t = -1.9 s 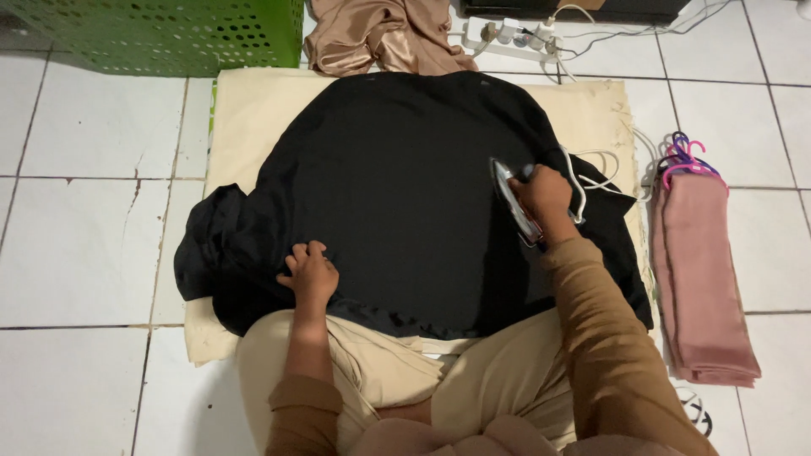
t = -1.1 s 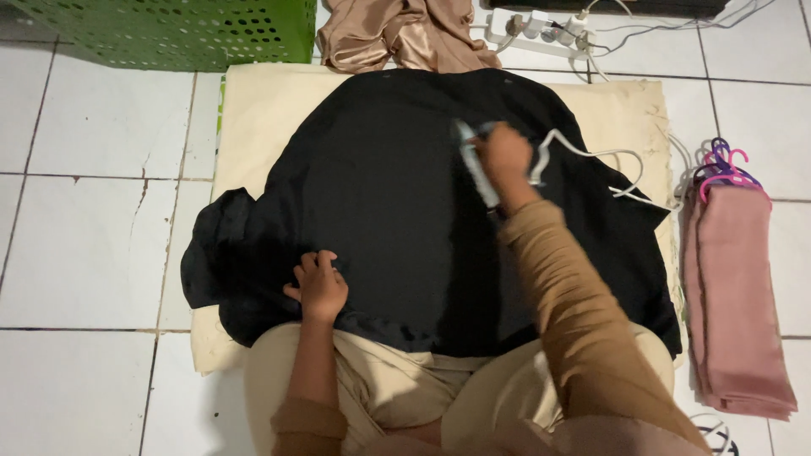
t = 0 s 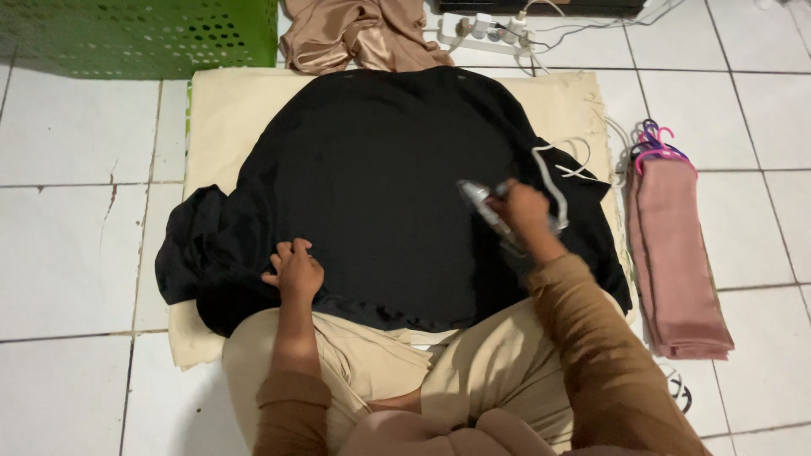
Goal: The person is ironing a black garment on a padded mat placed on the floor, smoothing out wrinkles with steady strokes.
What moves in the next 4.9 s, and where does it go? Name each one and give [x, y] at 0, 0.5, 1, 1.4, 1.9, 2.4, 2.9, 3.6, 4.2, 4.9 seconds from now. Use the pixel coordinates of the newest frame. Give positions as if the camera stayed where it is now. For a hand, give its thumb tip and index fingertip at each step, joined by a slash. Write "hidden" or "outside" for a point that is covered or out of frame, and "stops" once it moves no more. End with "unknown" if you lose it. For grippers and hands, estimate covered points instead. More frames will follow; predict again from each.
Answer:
electric clothes iron: [503, 218] [421, 278] [405, 250] [385, 210] [500, 212] [423, 243] [479, 218] [434, 241] [440, 273] [467, 242]
right hand: [490, 205]/[509, 196] [403, 301]/[413, 280] [390, 264]/[399, 247] [359, 213]/[378, 199] [487, 193]/[509, 194] [407, 253]/[422, 236] [459, 202]/[482, 198] [417, 243]/[435, 233] [427, 290]/[443, 278] [457, 245]/[470, 233]

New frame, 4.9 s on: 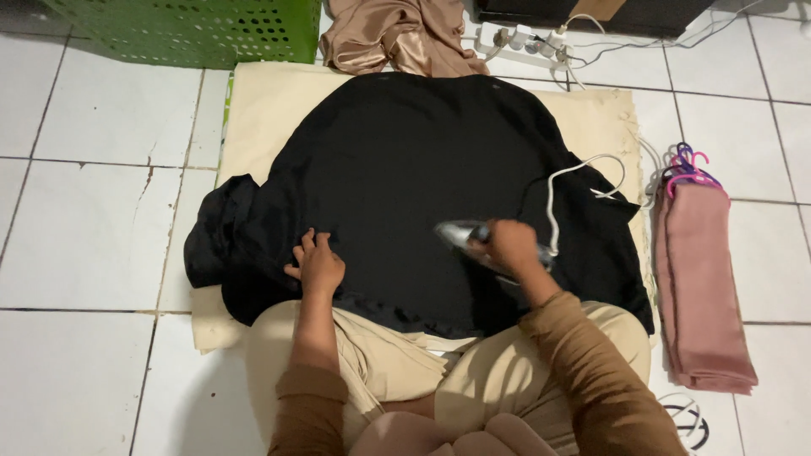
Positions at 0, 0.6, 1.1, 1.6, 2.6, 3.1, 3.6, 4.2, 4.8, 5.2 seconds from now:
electric clothes iron: [490, 246] [496, 228] [471, 247] [433, 207] [426, 176] [541, 176] [439, 266] [546, 233] [510, 266] [486, 262]
left hand: [328, 256]/[328, 239] [327, 256]/[329, 239] [327, 256]/[329, 240] [329, 259]/[330, 241] [331, 262]/[331, 243] [331, 260]/[331, 244] [328, 258]/[329, 241] [328, 259]/[330, 245] [344, 261]/[329, 243] [342, 264]/[325, 244]
right hand: [481, 248]/[495, 237] [483, 227]/[498, 215] [456, 257]/[470, 246] [423, 207]/[432, 198] [404, 173]/[423, 160] [529, 155]/[554, 156] [423, 282]/[434, 264] [538, 232]/[550, 228] [505, 273]/[514, 271] [473, 278]/[489, 270]

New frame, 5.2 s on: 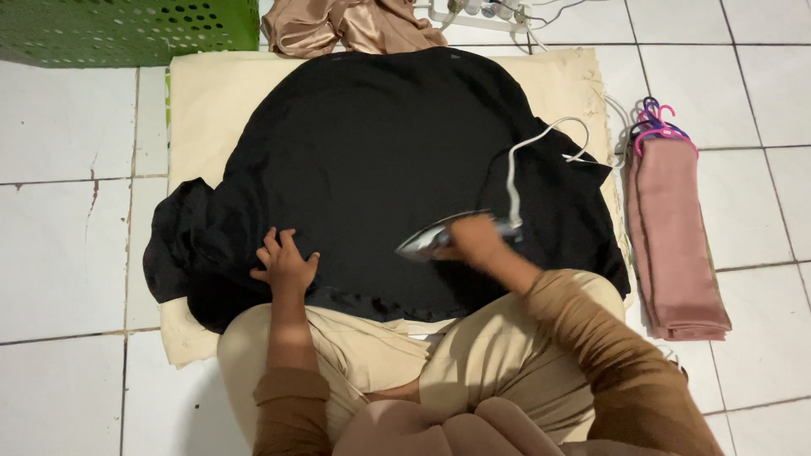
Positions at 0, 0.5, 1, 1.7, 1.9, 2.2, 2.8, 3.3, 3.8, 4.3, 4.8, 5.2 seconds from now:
electric clothes iron: [456, 237] [421, 198] [452, 184] [486, 136] [471, 174] [383, 251] [411, 225] [553, 186] [629, 85] [618, 72] [606, 66] [593, 69]
right hand: [445, 255]/[460, 245] [407, 192]/[422, 184] [437, 180]/[453, 169] [468, 115]/[491, 112] [458, 161]/[475, 158] [367, 269]/[374, 251] [395, 234]/[407, 216] [539, 171]/[560, 169] [675, 71]/[651, 79] [653, 73]/[635, 72] [636, 71]/[619, 74] [612, 74]/[598, 84]

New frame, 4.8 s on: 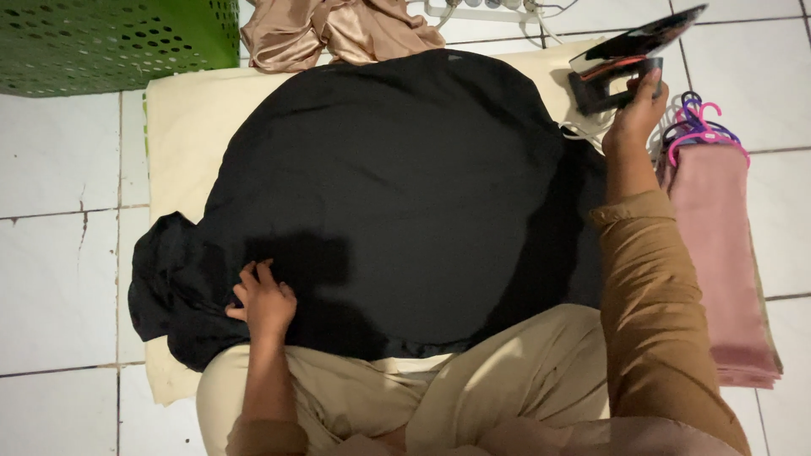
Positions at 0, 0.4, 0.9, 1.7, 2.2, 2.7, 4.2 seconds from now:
electric clothes iron: [626, 65] [610, 69] [598, 68] [604, 77] stops
black garment: [383, 212] [383, 212] [383, 212] [376, 212] [362, 165] [373, 181] [364, 194]
left hand: [282, 289]/[268, 263] [283, 288]/[270, 261] [284, 288]/[270, 261] [279, 234]/[274, 235] [312, 216]/[295, 195] [269, 264]/[269, 266] [250, 318]/[256, 315]
right hand: [662, 73]/[643, 75] [631, 77]/[615, 88] [626, 73]/[611, 78] [498, 217]/[504, 213] [453, 169]/[463, 161] [537, 230]/[536, 224] [590, 176]/[627, 165]

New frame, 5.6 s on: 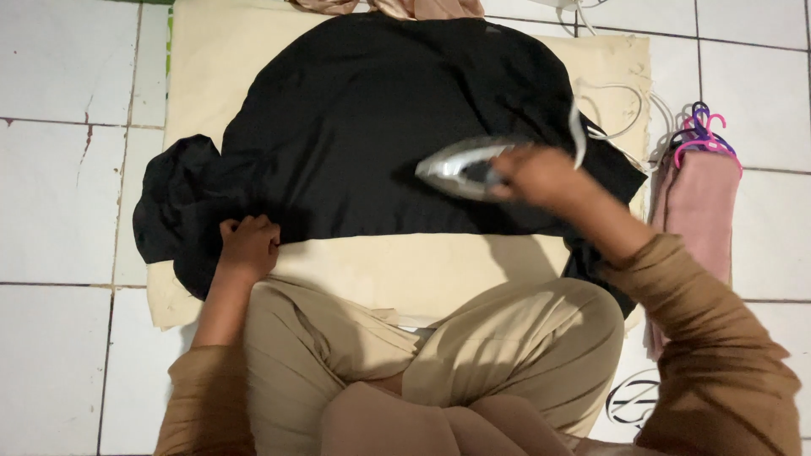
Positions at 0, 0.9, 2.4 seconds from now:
electric clothes iron: [482, 171] [481, 228] [516, 214]
right hand: [499, 188]/[496, 164] [473, 244]/[477, 217] [504, 208]/[527, 199]

